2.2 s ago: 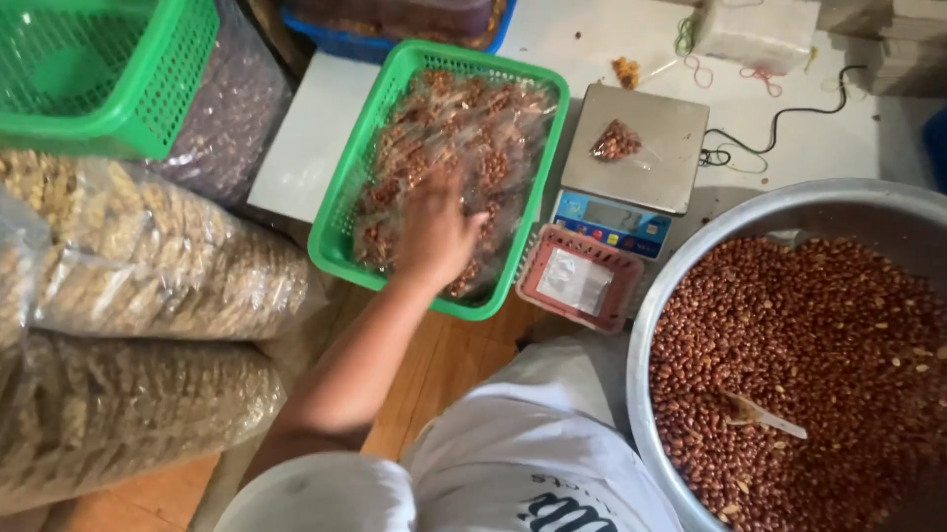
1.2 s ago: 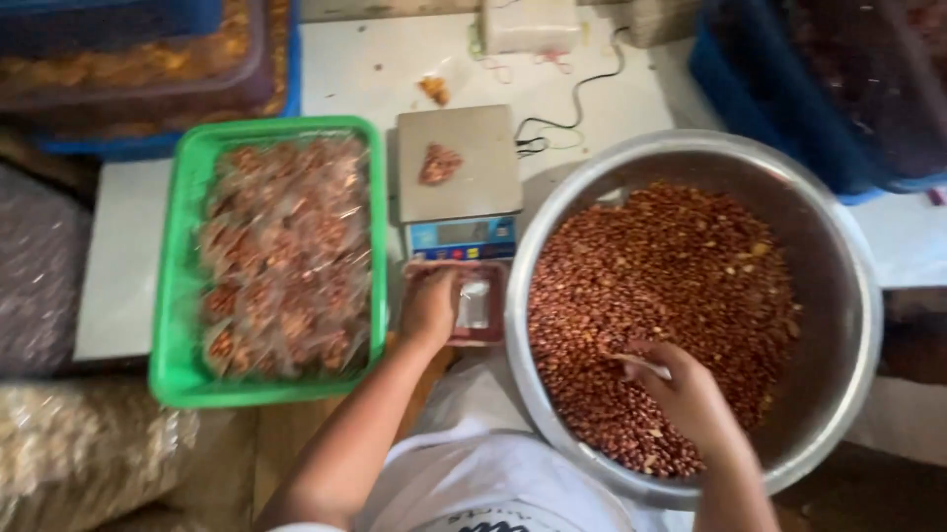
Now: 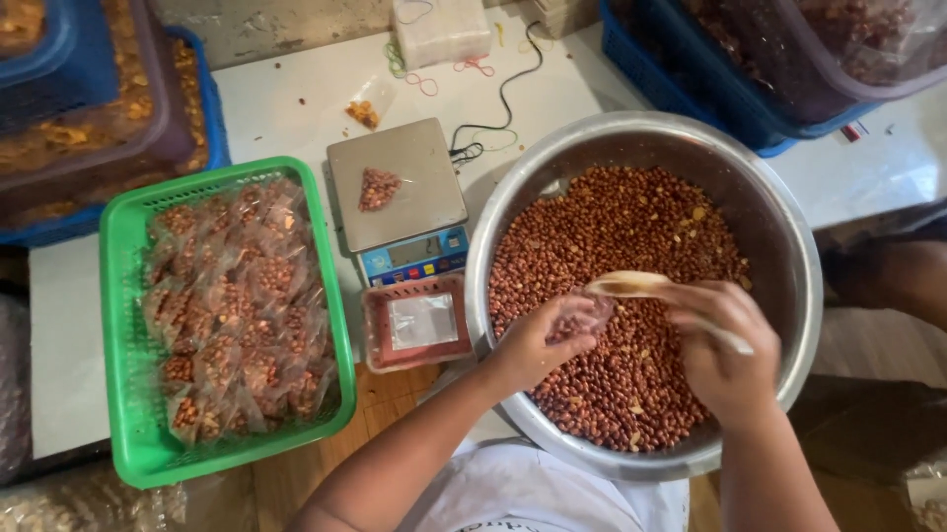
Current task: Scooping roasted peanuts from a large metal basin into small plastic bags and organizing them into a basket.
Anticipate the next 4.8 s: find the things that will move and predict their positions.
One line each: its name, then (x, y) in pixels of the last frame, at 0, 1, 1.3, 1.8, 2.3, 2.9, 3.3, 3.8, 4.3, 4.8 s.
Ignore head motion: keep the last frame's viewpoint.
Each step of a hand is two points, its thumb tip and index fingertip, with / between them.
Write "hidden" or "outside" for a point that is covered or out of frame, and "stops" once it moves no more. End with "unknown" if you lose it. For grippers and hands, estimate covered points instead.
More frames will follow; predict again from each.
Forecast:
white plastic spoon: (658, 296) (657, 337) (658, 347) (668, 351) (674, 348) (656, 331) (622, 267) (610, 316) (628, 307) (648, 302)
small clear peanut bag: (380, 188) (535, 291) (564, 336) (459, 210) (383, 174) stops
small clear peanut bag: (579, 318) (387, 210) (387, 210) (387, 210) hidden hidden hidden hidden hidden hidden
small clear peanut bag: hidden hidden hidden hidden hidden hidden hidden hidden (492, 298) (574, 326)
left hand: (593, 343)/(593, 319) (524, 264)/(528, 258) (564, 325)/(572, 317) (471, 195)/(492, 205) (412, 240)/(411, 235) (227, 361)/(180, 353) (420, 324)/(424, 308) (437, 341)/(430, 306) (475, 279)/(493, 297) (580, 353)/(582, 322)
right hand: (686, 319)/(662, 305) (680, 332)/(661, 333) (682, 338)/(662, 340) (690, 341)/(672, 344) (694, 338)/(679, 335) (680, 307)/(669, 314) (645, 278)/(640, 266) (633, 303)/(618, 312) (658, 291)/(638, 297) (682, 325)/(656, 313)

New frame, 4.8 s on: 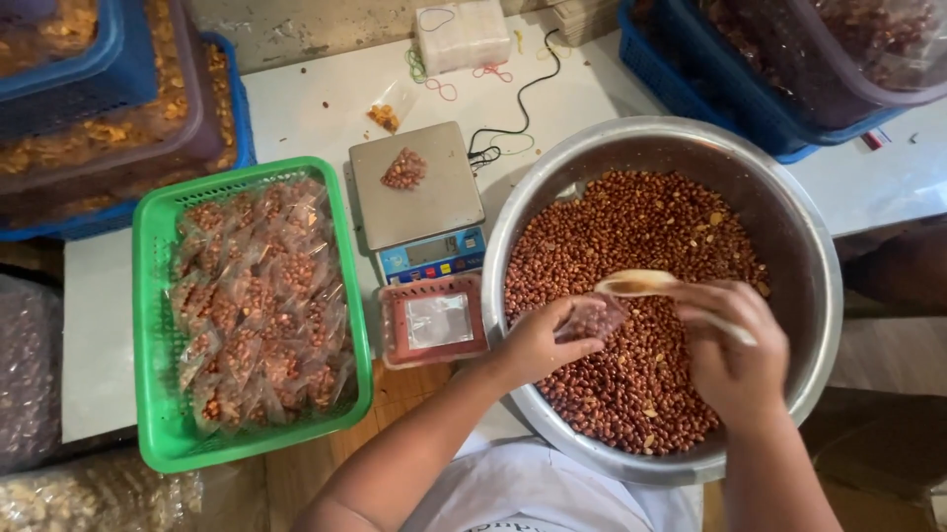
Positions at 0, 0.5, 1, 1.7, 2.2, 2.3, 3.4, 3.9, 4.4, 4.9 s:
white plastic spoon: (666, 293) (725, 329) (714, 307) (717, 315) (655, 336) (656, 333) (675, 282) (670, 327) (681, 315) (668, 300)
small clear peanut bag: (404, 170) (404, 170) (421, 330) hidden hidden hidden hidden hidden hidden hidden
small clear peanut bag: (590, 319) (484, 256) (405, 208) (405, 208) (405, 208) (405, 208) (405, 208) (405, 208) (557, 320) (584, 344)
small clear peanut bag: hidden hidden hidden hidden hidden hidden (588, 325) (406, 178) stops
left hand: (597, 346)/(598, 316) (428, 223)/(436, 202) (418, 322)/(410, 307) (412, 380)/(359, 332) (429, 328)/(443, 314) (435, 318)/(446, 305) (587, 327)/(597, 315) (436, 204)/(416, 181) (569, 331)/(570, 299) (592, 350)/(606, 323)
right hand: (700, 317)/(673, 305) (758, 329)/(747, 321) (751, 300)/(740, 293) (724, 321)/(715, 302) (684, 330)/(670, 332) (688, 325)/(672, 325) (713, 276)/(686, 276) (701, 322)/(681, 321) (713, 307)/(693, 307) (694, 300)/(686, 294)

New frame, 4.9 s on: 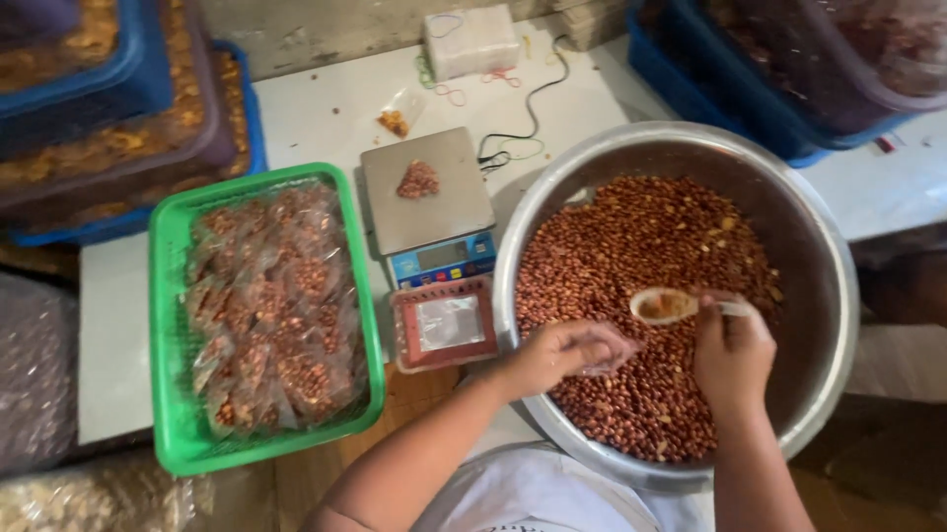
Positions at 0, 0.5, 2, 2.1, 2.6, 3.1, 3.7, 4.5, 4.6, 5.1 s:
white plastic spoon: (684, 306) (661, 337) (677, 321) (681, 323) (676, 319) (697, 325) (655, 322) (699, 286) (668, 304) (639, 300)
small clear peanut bag: (599, 350) (427, 193) (341, 384) (339, 384) (308, 403) hidden hidden hidden hidden hidden
small clear peanut bag: hidden hidden hidden hidden hidden hidden hidden (609, 324) (611, 332) (546, 258)
left hand: (607, 356)/(621, 329) (451, 206)/(453, 184) (338, 374)/(313, 365) (336, 370)/(321, 375) (198, 403)/(196, 421) (404, 364)/(372, 329) (455, 332)/(455, 312) (617, 346)/(612, 328) (621, 357)/(614, 333) (546, 244)/(556, 253)
right hand: (710, 306)/(702, 300) (689, 329)/(675, 328) (712, 307)/(694, 307) (718, 308)/(701, 309) (711, 302)/(698, 302) (712, 326)/(711, 320) (686, 311)/(667, 314) (726, 279)/(709, 277) (694, 291)/(679, 288) (659, 301)/(647, 300)

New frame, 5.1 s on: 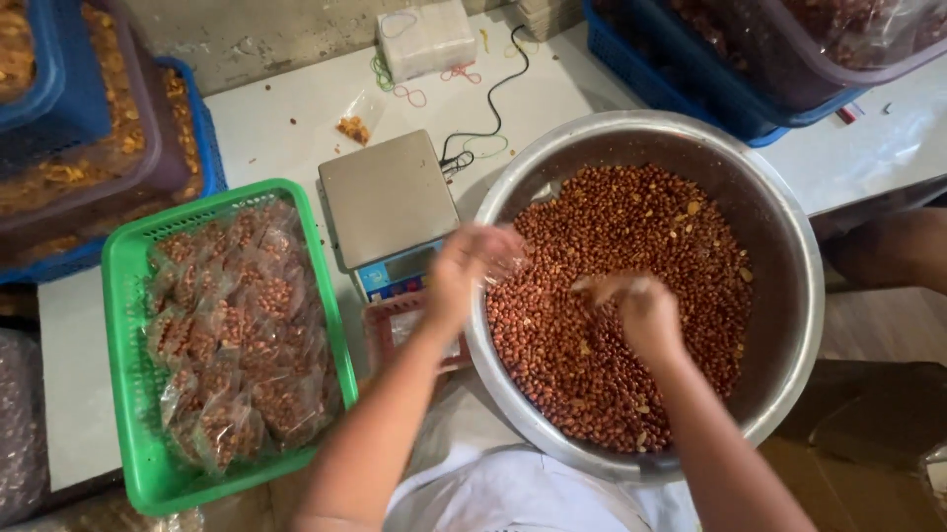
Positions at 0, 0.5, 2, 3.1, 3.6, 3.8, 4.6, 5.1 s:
white plastic spoon: (604, 287) (605, 319) (690, 288) (723, 319) (720, 326) (718, 326) (652, 350) (667, 344)
small clear peanut bag: (500, 254) (391, 211) (391, 211) (556, 325) (567, 328) (566, 329) (373, 186) (370, 219)
small clear peanut bag: hidden hidden (474, 229) (363, 192) (363, 192) (363, 192) (470, 258) (549, 307)
left hand: (501, 240)/(511, 248) (429, 287)/(427, 284) (488, 234)/(496, 239) (555, 313)/(568, 280) (568, 314)/(582, 298) (560, 303)/(583, 303) (410, 211)/(380, 174) (539, 285)/(556, 268)
right hand: (623, 286)/(612, 286) (626, 303)/(610, 309) (724, 300)/(710, 284) (766, 321)/(748, 312) (760, 325)/(741, 318) (756, 326)/(737, 320) (675, 344)/(660, 344) (694, 338)/(676, 337)

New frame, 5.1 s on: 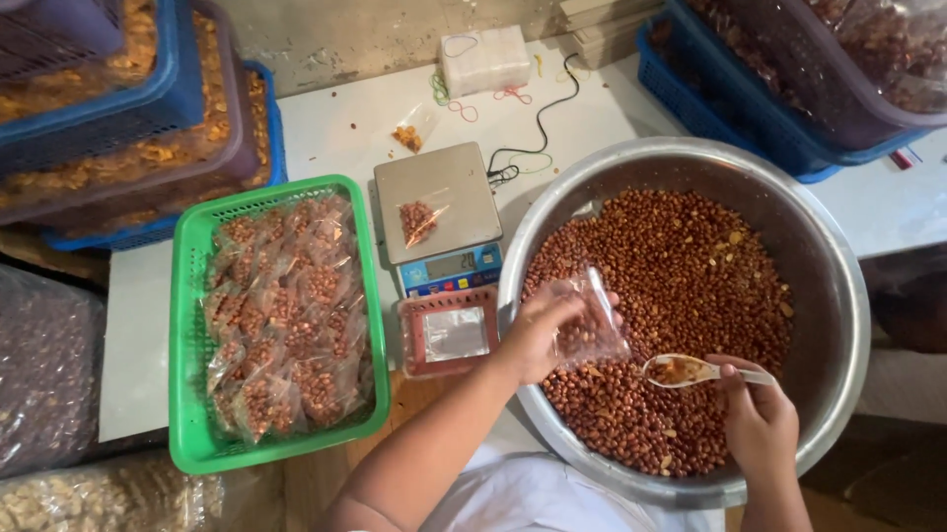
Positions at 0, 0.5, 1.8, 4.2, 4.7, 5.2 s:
white plastic spoon: (700, 371) (709, 376) (700, 376) (698, 337) (652, 365) (685, 351)
small clear peanut bag: (422, 220) (422, 220) (516, 276) hidden hidden hidden
small clear peanut bag: (586, 318) (605, 359) (418, 188) hidden hidden hidden
left hand: (576, 298)/(594, 283) (599, 335)/(630, 320) (500, 261)/(498, 255) (324, 363)/(292, 344) (453, 346)/(458, 329) (454, 301)/(459, 299)
right hand: (729, 368)/(710, 366) (739, 373)/(719, 369) (732, 370)/(713, 365) (745, 307)/(745, 313) (668, 356)/(659, 369) (712, 344)/(693, 346)

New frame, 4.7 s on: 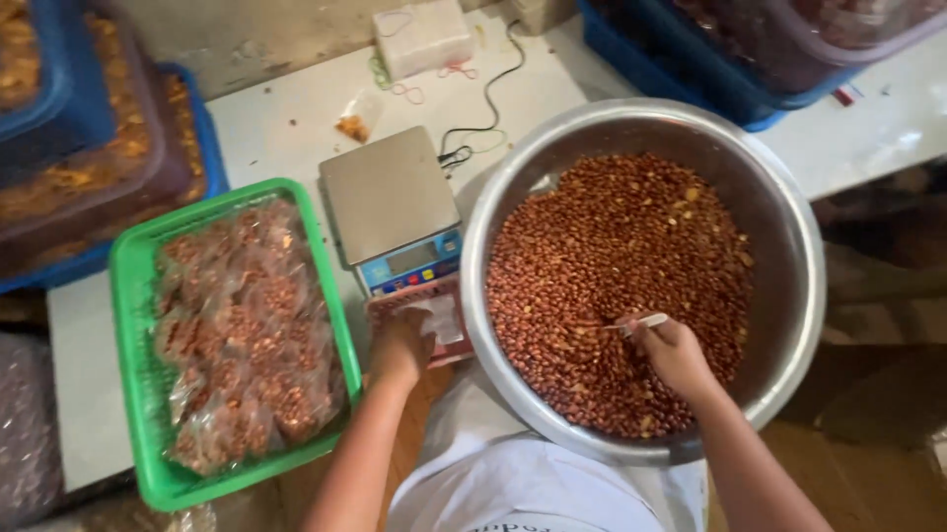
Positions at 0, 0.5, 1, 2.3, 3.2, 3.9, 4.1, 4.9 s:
white plastic spoon: (624, 324) (653, 306) (660, 287) (586, 303) (627, 274) (688, 284) (696, 303) (709, 315)
small clear peanut bag: hidden hidden (567, 321) (382, 204) (382, 204) (382, 204) (382, 204) (554, 314)
small clear peanut bag: hidden hidden hidden hidden (527, 305) (441, 206) (370, 186) (358, 185)
left hand: (429, 332)/(433, 314) (420, 287)/(427, 284) (569, 323)/(571, 322) (436, 259)/(424, 247) (525, 314)/(535, 311) (449, 203)/(468, 210) (387, 177)/(391, 174) (557, 299)/(566, 266)
right hand: (639, 313)/(632, 327) (677, 296)/(660, 300) (686, 276)/(670, 275) (602, 293)/(590, 299) (663, 264)/(640, 268) (721, 296)/(707, 280) (732, 309)/(718, 294) (747, 317)/(732, 308)

